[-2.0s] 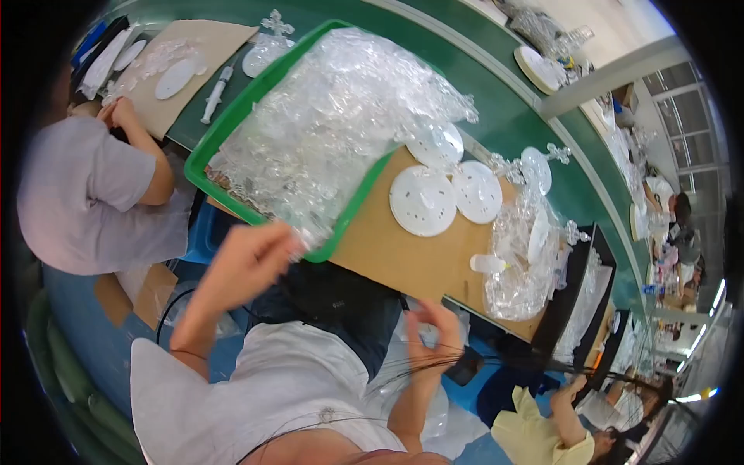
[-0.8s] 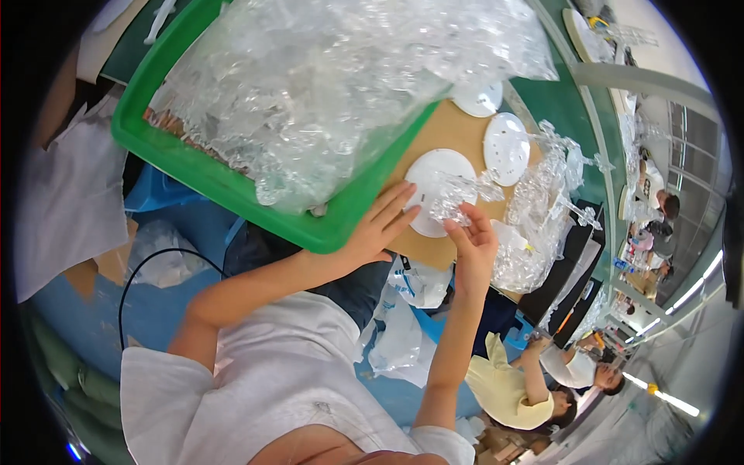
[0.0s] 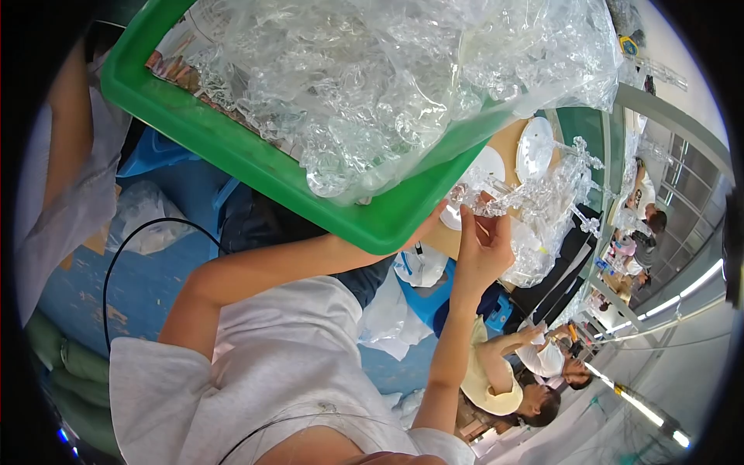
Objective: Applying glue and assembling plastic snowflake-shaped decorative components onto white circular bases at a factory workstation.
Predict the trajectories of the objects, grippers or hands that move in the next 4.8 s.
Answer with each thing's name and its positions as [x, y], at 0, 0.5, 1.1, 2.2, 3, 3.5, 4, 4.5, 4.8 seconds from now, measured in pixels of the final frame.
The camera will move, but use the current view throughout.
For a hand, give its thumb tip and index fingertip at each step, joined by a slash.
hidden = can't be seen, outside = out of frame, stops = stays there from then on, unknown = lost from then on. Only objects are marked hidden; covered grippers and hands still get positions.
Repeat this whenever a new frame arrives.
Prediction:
small glue bottle with yellow tip: [526, 239] [526, 239] [526, 239] [526, 239] [526, 239] [526, 239] [522, 226] [468, 269] [461, 266]
clear plastic ornament piece: [470, 200] [478, 213] [484, 207] [483, 185] stops
left hand: [408, 218]/[433, 197] [414, 227]/[430, 211] [420, 202]/[432, 192] [380, 204]/[435, 174] [413, 222]/[448, 209] [408, 221]/[443, 207] [406, 218]/[440, 202] [407, 218]/[444, 200] [412, 216]/[453, 197]
right hand: [465, 208]/[481, 202] [478, 219]/[494, 209] [470, 209]/[487, 196] [515, 251]/[519, 243] [471, 214]/[477, 206] [462, 202]/[476, 201] [499, 220]/[514, 231] [439, 259]/[466, 259] [429, 257]/[452, 253]

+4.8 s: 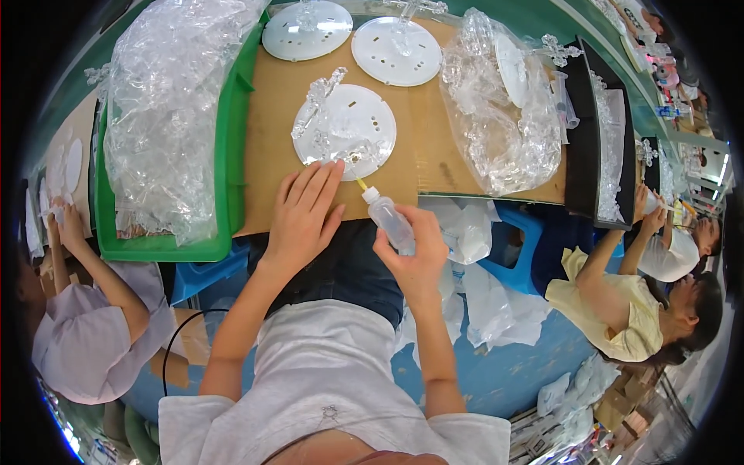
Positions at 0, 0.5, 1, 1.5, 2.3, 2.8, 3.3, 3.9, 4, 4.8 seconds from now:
white round base with clear cross: [344, 131] [344, 131] [343, 132] [353, 130] [357, 129] [361, 130] [361, 131] [363, 133] [365, 130] outside
small glue bottle with yellow tip: [389, 220] [404, 207] [414, 202] [407, 221] [381, 215] [376, 219] [366, 217] [437, 180] [447, 143] [449, 128]
left hand: [337, 207]/[340, 165] [339, 207]/[341, 163] [338, 207]/[340, 164] [331, 215]/[333, 177] [325, 197]/[320, 156] [333, 203]/[327, 164] [332, 205]/[329, 167] [341, 123]/[315, 100] [346, 112]/[326, 98] outside
right hand: [385, 231]/[400, 211] [400, 217]/[414, 196] [410, 212]/[425, 191] [401, 232]/[418, 210] [377, 225]/[394, 205] [372, 229]/[390, 207] [361, 227]/[383, 209] [418, 197]/[449, 163] [432, 157]/[463, 136] [450, 246]/[467, 231]

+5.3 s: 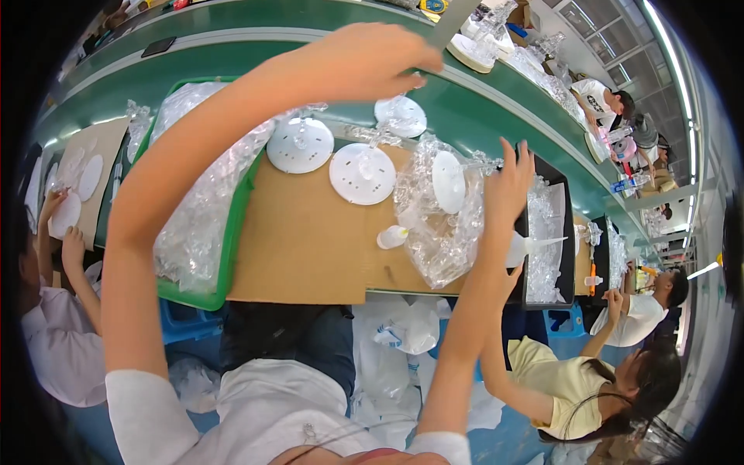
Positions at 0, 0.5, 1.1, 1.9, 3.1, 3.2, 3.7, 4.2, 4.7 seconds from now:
white round base with clear cross: [449, 181] [419, 155] [284, 243] [286, 241] [313, 249] [312, 251] [332, 256] [329, 258] [339, 256]
clear plastic ornament piece: hidden hidden hidden [263, 299] [313, 253] [313, 254] [338, 247] stops
left hand: [409, 77]/[422, 66] [160, 239]/[157, 224] [219, 206]/[220, 162] [235, 305]/[238, 281] [298, 270]/[285, 243] [306, 280]/[295, 252] [322, 297]/[318, 268] [313, 286]/[316, 269] [329, 301]/[330, 276]
right hand: [501, 178]/[507, 149] [479, 153]/[492, 141] [328, 214]/[318, 185] [280, 315]/[288, 281] [307, 258]/[314, 244] [306, 256]/[314, 241] [336, 256]/[349, 235] [333, 254]/[346, 237] [330, 254]/[345, 238]

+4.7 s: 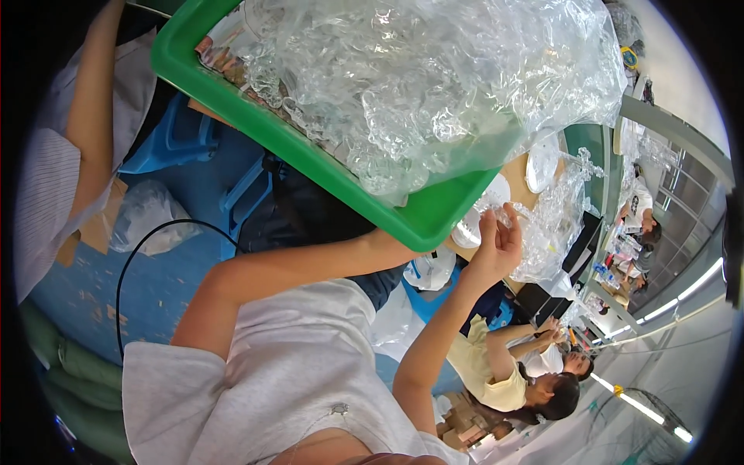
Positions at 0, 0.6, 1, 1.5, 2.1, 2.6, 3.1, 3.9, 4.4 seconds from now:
white round base with clear cross: [482, 210] [488, 220] [488, 222] [485, 217] [484, 218] [496, 202] stops
white round base with clear cross: hidden hidden hidden hidden outside outside outside outside [567, 27]
clear plastic ornament piece: [494, 212] [493, 232] [493, 231] [490, 226] [469, 220] [478, 192] [474, 183] [489, 188] [494, 203]
left hand: [431, 233]/[451, 213] [436, 234]/[456, 217] [438, 232]/[455, 216] [433, 237]/[443, 226] [433, 233]/[448, 220] [428, 224]/[468, 200] [423, 225]/[459, 198] [427, 246]/[460, 213] [600, 13]/[599, 8]
right hand: [488, 212]/[504, 205] [492, 238]/[505, 229] [488, 235]/[505, 230] [482, 224]/[496, 217] [466, 219]/[481, 216] [476, 192]/[493, 191] [467, 179]/[477, 188] [485, 189]/[495, 190] [491, 264]/[507, 254]

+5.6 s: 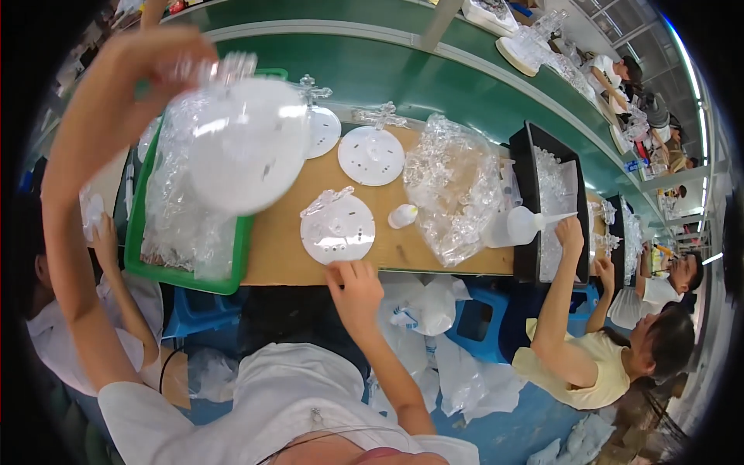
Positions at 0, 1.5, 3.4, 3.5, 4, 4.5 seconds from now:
white round base with clear cross: [337, 229] [337, 229] [363, 200] [362, 197] [370, 206] [370, 206]
white round base with clear cross: [248, 144] [293, 240] [290, 233] stops
clear plastic ornament piece: hidden [431, 205] [406, 182] [388, 232] [358, 227] hidden
left hand: [180, 82]/[203, 61] [272, 217]/[279, 211] [359, 262]/[355, 229] [353, 263]/[350, 230] [352, 269]/[348, 236] [355, 263]/[352, 232]
right hand: [331, 273]/[336, 270] [430, 217]/[437, 197] [393, 197]/[402, 165] [380, 235]/[386, 204] [359, 228]/[361, 218] [354, 223]/[353, 213]

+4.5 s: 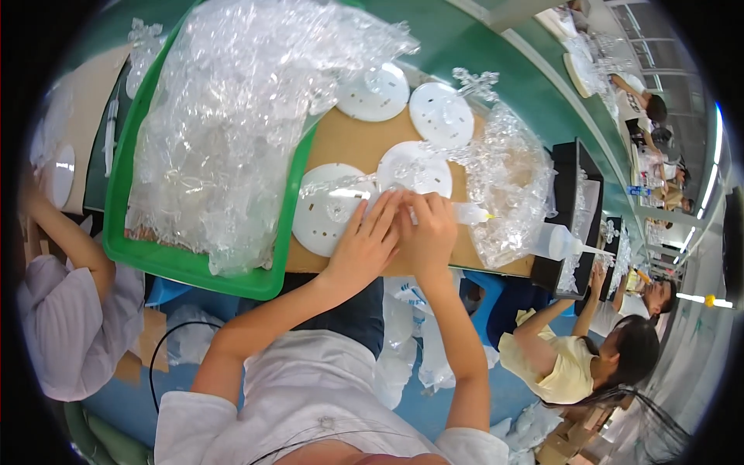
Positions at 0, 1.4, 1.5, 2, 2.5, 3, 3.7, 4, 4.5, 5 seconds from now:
white round base with clear cross: [415, 176] [415, 176] [415, 176] [415, 176] [416, 187] [429, 195] stops
small glue bottle with yellow tip: [470, 214] [434, 274] [433, 273] [435, 270] [429, 271] [427, 275] [418, 264] [412, 264] [408, 259] [444, 266]
left hand: [394, 248]/[397, 214] [394, 259]/[402, 250] [394, 255]/[402, 247] [388, 251]/[404, 240] [377, 250]/[396, 237] [384, 248]/[401, 234] [391, 213]/[427, 195] [394, 213]/[425, 195] [397, 213]/[426, 197] [427, 179]/[413, 168]
right hand: [403, 206]/[406, 195] [417, 275]/[437, 262] [416, 274]/[434, 261] [418, 271]/[437, 260] [409, 273]/[428, 260] [407, 275]/[426, 262] [398, 265]/[415, 254] [391, 265]/[410, 255] [388, 260]/[406, 250] [422, 269]/[435, 252]

